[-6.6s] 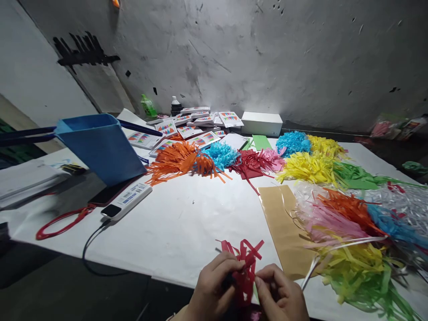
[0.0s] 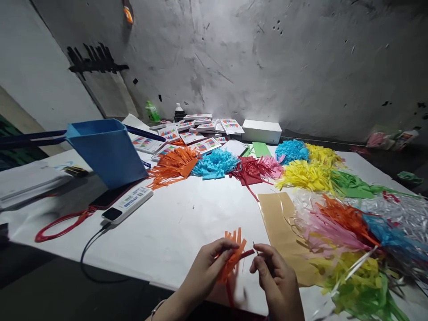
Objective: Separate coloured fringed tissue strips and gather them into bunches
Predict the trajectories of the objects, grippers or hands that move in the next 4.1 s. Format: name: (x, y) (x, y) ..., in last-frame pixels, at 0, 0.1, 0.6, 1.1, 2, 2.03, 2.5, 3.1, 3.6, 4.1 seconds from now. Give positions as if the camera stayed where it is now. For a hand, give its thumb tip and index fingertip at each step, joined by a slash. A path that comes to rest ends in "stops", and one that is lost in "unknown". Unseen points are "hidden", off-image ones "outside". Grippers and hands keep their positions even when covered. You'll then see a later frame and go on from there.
multicoloured fringed tissue bunch: (354, 248) (354, 248) (354, 248) (354, 248) (354, 248) (354, 248) (354, 248) (354, 248) (354, 248) (338, 237)
orange fringed tissue strip: (232, 257) (232, 259) (226, 256) (229, 289) (227, 282) (227, 284) (235, 289) (328, 207) (314, 212) (320, 206)
thin white ribbon: (255, 251) (253, 250) (256, 247) (248, 263) (232, 244) (231, 243) (223, 234) (222, 206) (202, 205) hidden
left hand: (235, 250)/(241, 253) (235, 254)/(242, 256) (242, 264)/(248, 263) (242, 261)/(238, 261) (243, 270)/(247, 272) (243, 268)/(246, 275) (195, 195)/(187, 200) (156, 181)/(148, 182) (124, 182)/(115, 185) unknown
right hand: (256, 255)/(251, 253) (255, 256)/(249, 258) (257, 257)/(252, 257) (250, 272)/(241, 282) (244, 274)/(240, 284) (243, 274)/(239, 285) (258, 269)/(254, 276) (303, 218)/(290, 205) (262, 219)/(262, 227) (315, 210)/(313, 215)

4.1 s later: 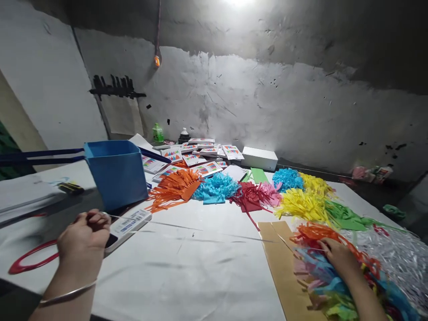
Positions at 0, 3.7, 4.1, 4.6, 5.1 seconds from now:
multicoloured fringed tissue bunch: (341, 272) outside (302, 292) (265, 291) (242, 291)
thin white ribbon: hidden (252, 294) outside (180, 305) (287, 246)

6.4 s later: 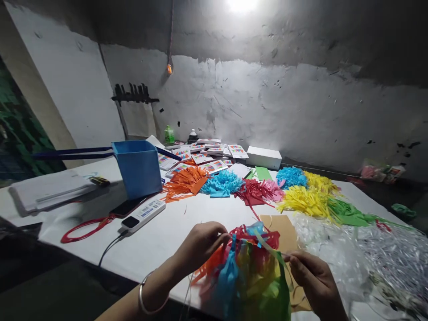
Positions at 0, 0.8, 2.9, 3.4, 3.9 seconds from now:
multicoloured fringed tissue bunch: (244, 272) outside (261, 290) (241, 289) (244, 303)
thin white ribbon: (284, 257) outside hidden outside outside
left hand: (231, 236)/(228, 246) (237, 301)/(235, 303) outside (236, 250)/(237, 255) (273, 308)/(268, 313)
right hand: (284, 257)/(276, 260) outside unknown

